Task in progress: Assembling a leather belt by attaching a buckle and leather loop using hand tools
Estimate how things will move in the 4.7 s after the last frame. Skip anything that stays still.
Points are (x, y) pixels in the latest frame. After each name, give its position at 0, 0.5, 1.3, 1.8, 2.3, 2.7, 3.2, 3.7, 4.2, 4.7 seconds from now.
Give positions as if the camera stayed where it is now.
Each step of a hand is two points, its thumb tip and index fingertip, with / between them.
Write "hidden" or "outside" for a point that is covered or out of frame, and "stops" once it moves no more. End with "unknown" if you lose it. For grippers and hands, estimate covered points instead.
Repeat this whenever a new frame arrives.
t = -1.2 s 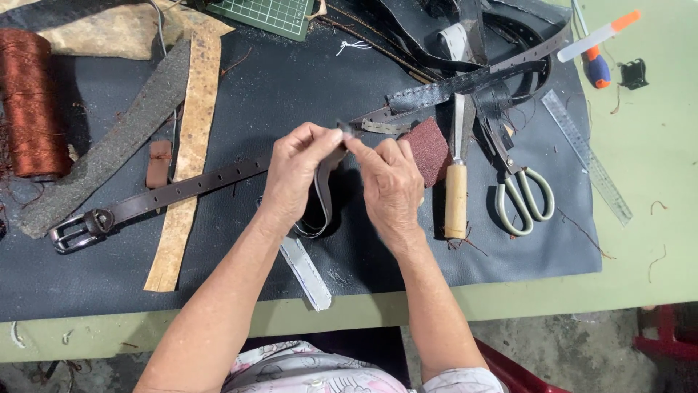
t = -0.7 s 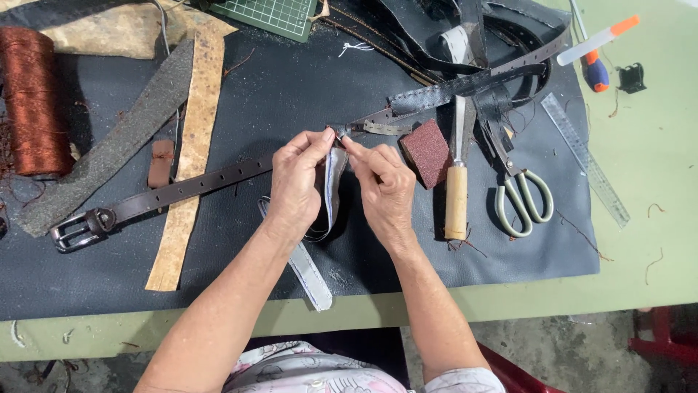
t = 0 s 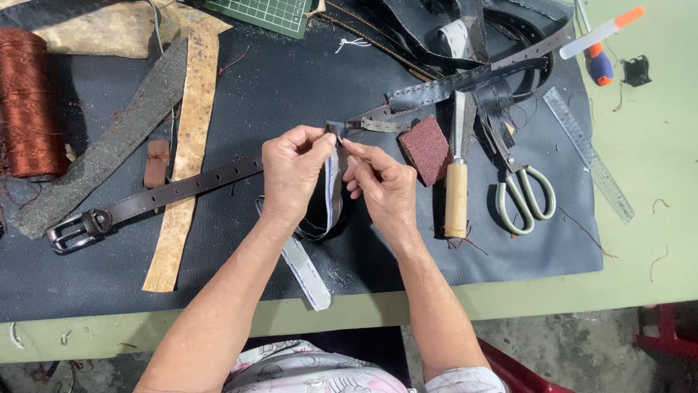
black leather belt with grey underside and buckle: (327, 213) (329, 209) (331, 209) (340, 209) (343, 207) (341, 208) (335, 206) (343, 202) (346, 205) (357, 188)
left hand: (330, 139)/(332, 141) (336, 136)/(338, 140) (328, 141)/(328, 142) (334, 143)/(333, 143) (339, 138)/(335, 134) (337, 144)/(336, 139) (330, 133)/(328, 130) (336, 138)/(331, 135) (358, 154)/(334, 113) (381, 138)/(363, 134)
right hand: (350, 158)/(344, 144) (354, 151)/(348, 140) (347, 162)/(341, 147) (354, 159)/(342, 137) (359, 159)/(354, 136) (357, 168)/(351, 149) (372, 153)/(368, 132) (351, 153)/(361, 123) (371, 151)/(367, 156) (419, 170)/(384, 140)

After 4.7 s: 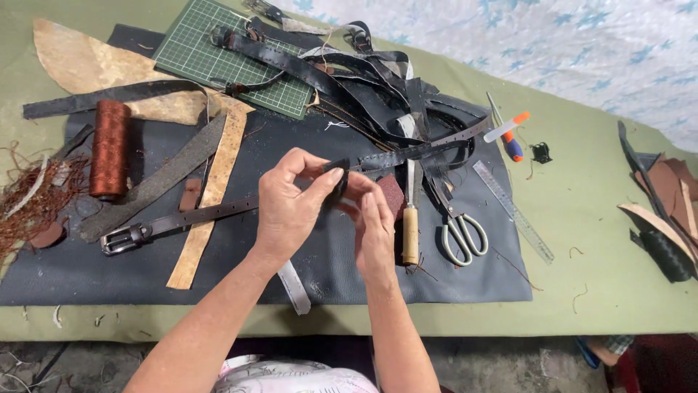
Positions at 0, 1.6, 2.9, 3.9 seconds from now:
black leather belt with grey underside and buckle: (330, 202) (298, 184) (323, 213) (261, 176)
right hand: (368, 193)/(349, 177) (376, 267)/(382, 281) (420, 138)/(418, 145) (368, 131)/(372, 119)

